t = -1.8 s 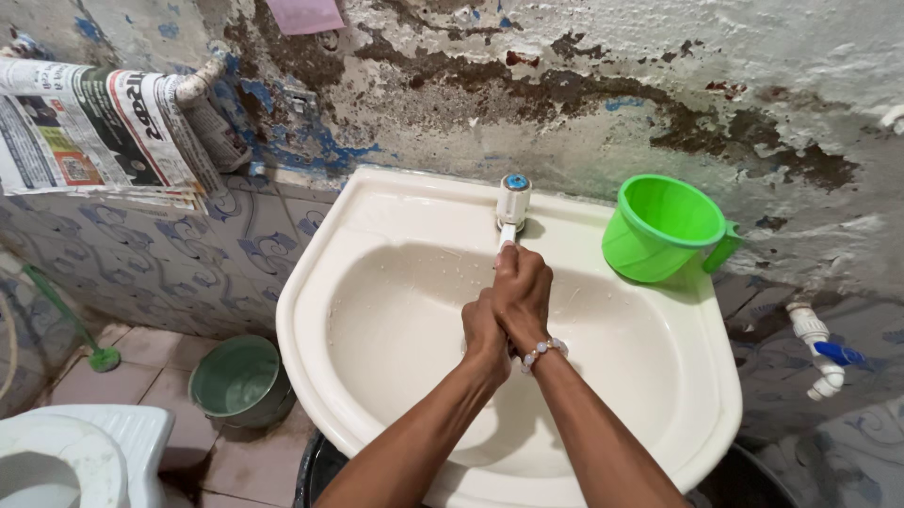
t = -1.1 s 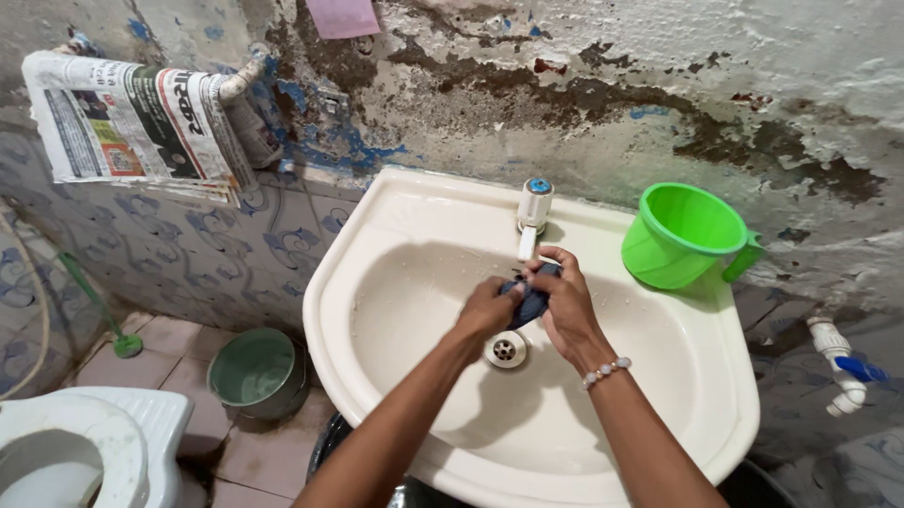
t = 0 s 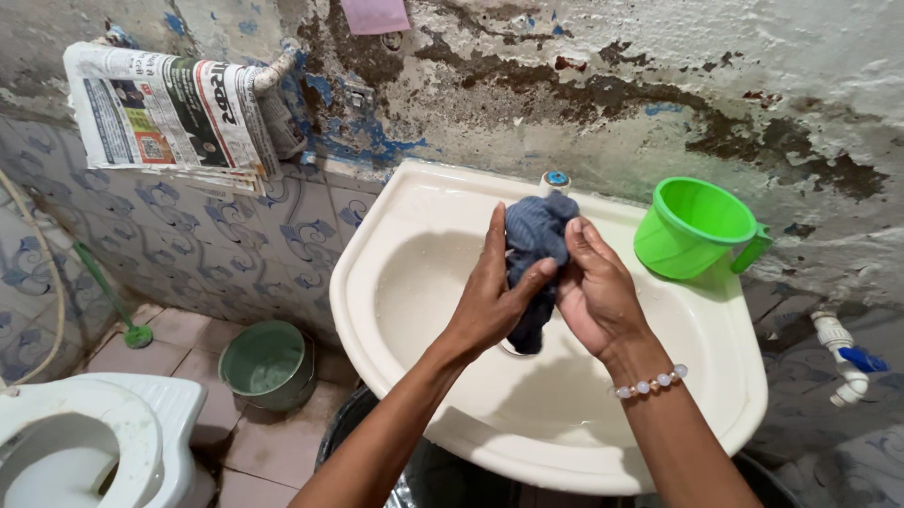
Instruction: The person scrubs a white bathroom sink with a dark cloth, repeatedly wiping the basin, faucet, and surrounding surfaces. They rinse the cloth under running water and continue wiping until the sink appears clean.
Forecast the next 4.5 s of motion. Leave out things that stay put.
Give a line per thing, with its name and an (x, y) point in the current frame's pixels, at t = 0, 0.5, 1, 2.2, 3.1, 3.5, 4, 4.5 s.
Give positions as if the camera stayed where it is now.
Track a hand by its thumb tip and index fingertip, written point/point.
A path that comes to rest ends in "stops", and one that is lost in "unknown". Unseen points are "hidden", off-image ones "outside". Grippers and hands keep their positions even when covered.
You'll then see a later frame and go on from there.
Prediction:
dark blue cloth: (535, 254) (464, 238) (579, 214) (545, 233) (477, 200) (406, 209) (385, 275) (506, 419)
left hand: (550, 262)/(500, 200) (442, 217)/(451, 210) (579, 207)/(595, 188) (548, 256)/(549, 243) (482, 221)/(490, 198) (405, 227)/(406, 203) (388, 317)/(386, 282) (559, 455)/(540, 423)
right hand: (579, 223)/(558, 209) (548, 259)/(548, 241) (529, 267)/(541, 251) (564, 255)/(551, 254) (520, 287)/(538, 241) (522, 290)/(535, 244) (530, 337)/(547, 292) (580, 384)/(593, 355)

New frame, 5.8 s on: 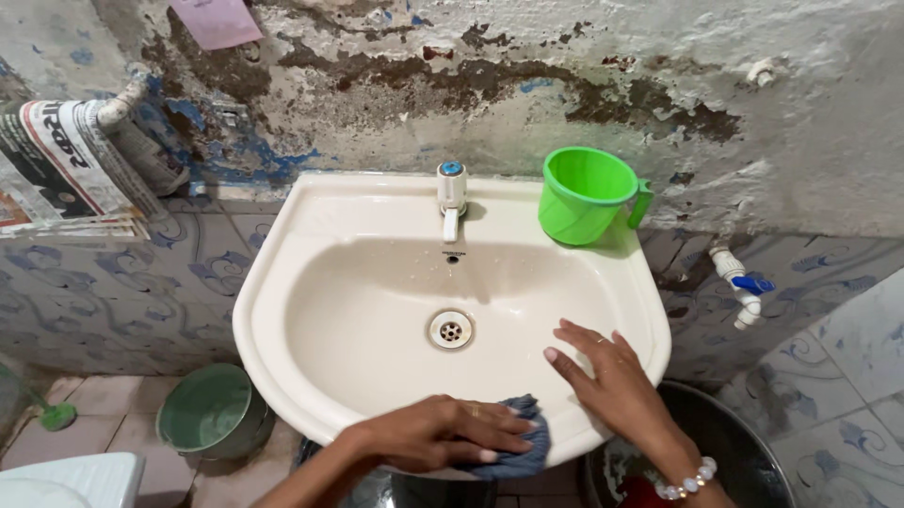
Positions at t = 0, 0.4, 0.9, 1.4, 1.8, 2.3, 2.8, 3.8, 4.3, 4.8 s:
dark blue cloth: (511, 440) (583, 330) (572, 316) (387, 387) (364, 261) (484, 266) (563, 303) (401, 385) (514, 322) (410, 345)
left hand: (486, 461)/(528, 442) (632, 369)/(640, 348) (645, 368)/(651, 332) (374, 389)/(381, 389) (354, 260)/(347, 241) (490, 266)/(461, 257) (555, 327)/(566, 308) (398, 386)/(398, 379) (515, 344)/(519, 317) (385, 371)/(408, 367)
right hand: (552, 355)/(557, 336) (592, 306)/(593, 289) (589, 310)/(592, 297) (547, 341)/(555, 331) (556, 343)/(558, 340) (559, 337)/(560, 333) (563, 333)/(567, 324) (560, 341)/(566, 335) (561, 338)/(566, 335) (561, 346)/(566, 349)

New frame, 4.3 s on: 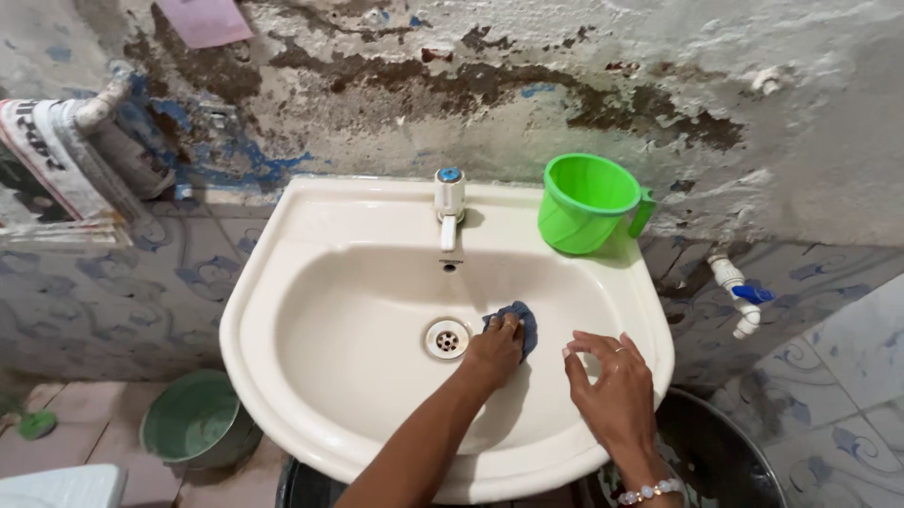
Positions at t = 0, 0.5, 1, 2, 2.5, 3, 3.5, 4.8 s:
dark blue cloth: (514, 326) (407, 349) (454, 393) (577, 405) (352, 418) (363, 412) (384, 446) (626, 276)
left hand: (515, 349)/(519, 321) (381, 377)/(405, 372) (453, 419)/(478, 401) (593, 462)/(605, 415) (323, 444)/(346, 420) (363, 427)/(356, 430) (339, 477)/(357, 463) (678, 332)/(658, 280)
right hand: (566, 348)/(571, 344) (565, 355)/(570, 359) (565, 354)/(567, 353) (580, 331)/(567, 336) (464, 403)/(467, 383) (460, 398)/(475, 375) (483, 395)/(483, 379) (722, 378)/(667, 354)

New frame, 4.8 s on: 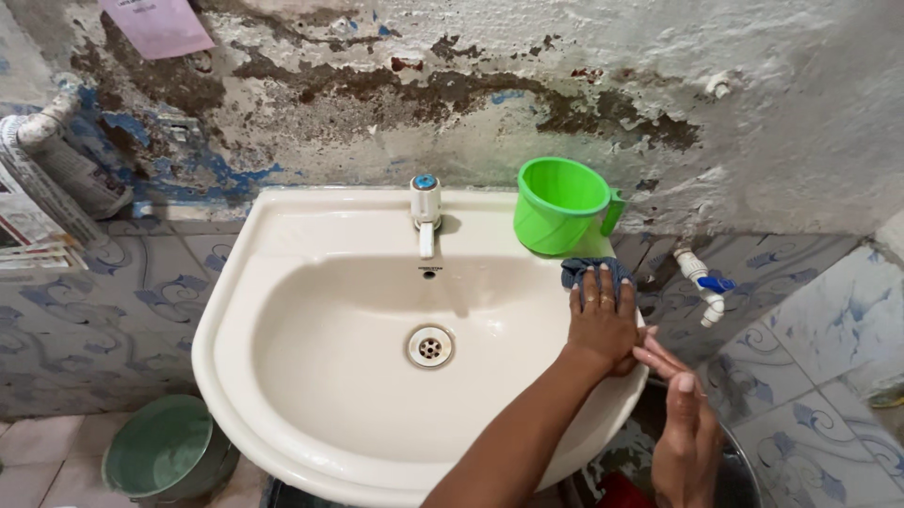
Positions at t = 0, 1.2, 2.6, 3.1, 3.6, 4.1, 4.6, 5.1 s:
dark blue cloth: (593, 278) (274, 289) (252, 275) (408, 434) (292, 319) (401, 426) (343, 379) (332, 389)
left hand: (646, 327)/(623, 279) (261, 328)/(268, 303) (257, 318)/(265, 285) (434, 491)/(433, 470) (300, 368)/(302, 338) (400, 445)/(393, 442) (384, 429)/(364, 423) (322, 405)/(329, 376)
right hand: (691, 368)/(639, 350) (469, 404)/(462, 396) (461, 409)/(465, 407) (458, 403)/(459, 403) (458, 407)/(464, 406) (445, 414)/(460, 368) (482, 398)/(499, 339) (487, 403)/(508, 343)

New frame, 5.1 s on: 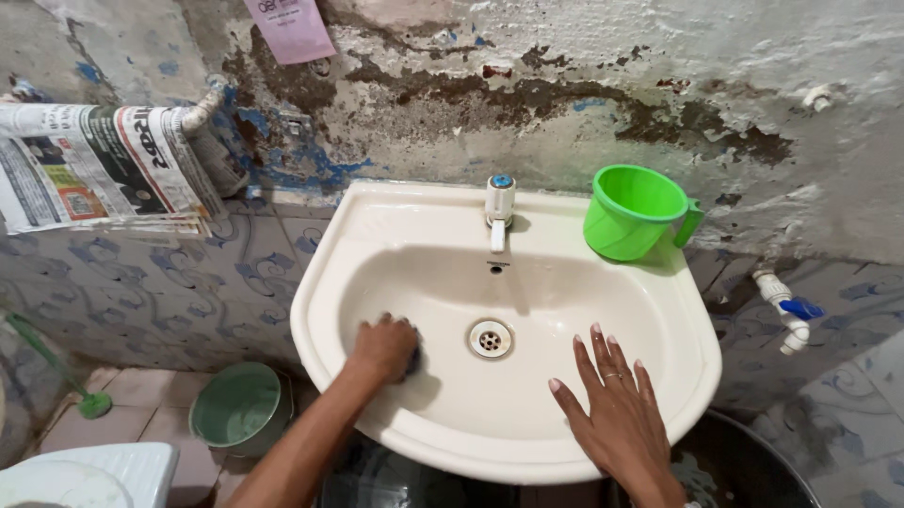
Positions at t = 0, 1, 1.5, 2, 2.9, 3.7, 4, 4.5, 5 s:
dark blue cloth: (407, 356) (449, 408) (502, 410) (564, 411) (513, 407) (476, 413) (629, 345) (548, 288) (556, 401)
left hand: (397, 368)/(405, 344) (451, 401)/(453, 393) (638, 413)/(637, 410) (553, 428)/(580, 415) (500, 419)/(512, 427) (471, 411)/(495, 416) (625, 382)/(634, 360) (553, 328)/(564, 295) (571, 410)/(576, 391)
right hand: (554, 385)/(578, 334) (567, 371)/(597, 329) (623, 365)/(641, 315) (606, 361)/(631, 316) (598, 363)/(620, 325) (594, 364)/(616, 333) (601, 359)/(619, 332) (599, 359)/(611, 338) (597, 363)/(607, 344)

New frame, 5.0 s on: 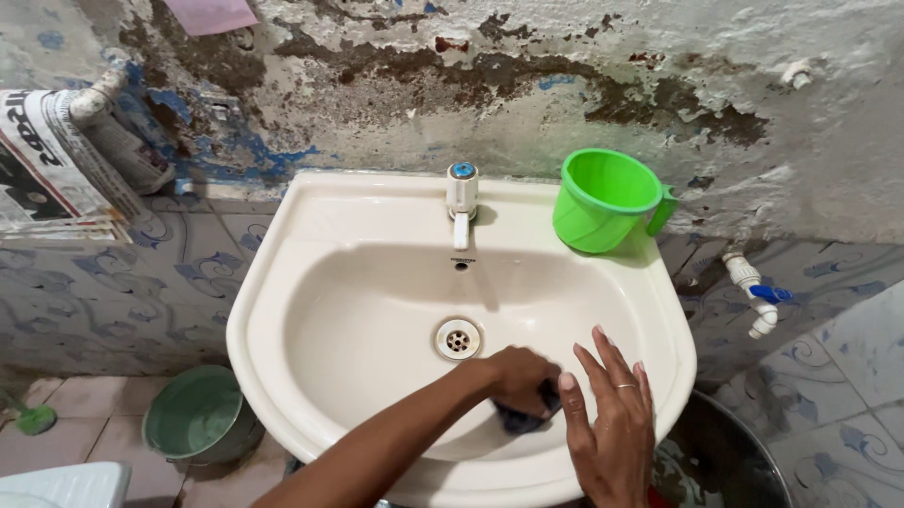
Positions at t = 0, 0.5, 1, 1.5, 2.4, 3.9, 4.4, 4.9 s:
dark blue cloth: (528, 405) (529, 433) (529, 474) (633, 372) (300, 423) (312, 196) (331, 228) (342, 210)
left hand: (544, 415)/(548, 391) (336, 354)/(328, 343) (518, 493)/(527, 464) (697, 408)/(680, 358) (283, 473)/(321, 429) (336, 210)/(314, 174) (360, 230)/(344, 200) (341, 226)/(350, 199)
right hand: (568, 377)/(579, 350) (559, 381)/(569, 367) (588, 380)/(579, 357) (734, 377)/(702, 332) (533, 391)/(523, 376) (523, 394)/(520, 388) stops

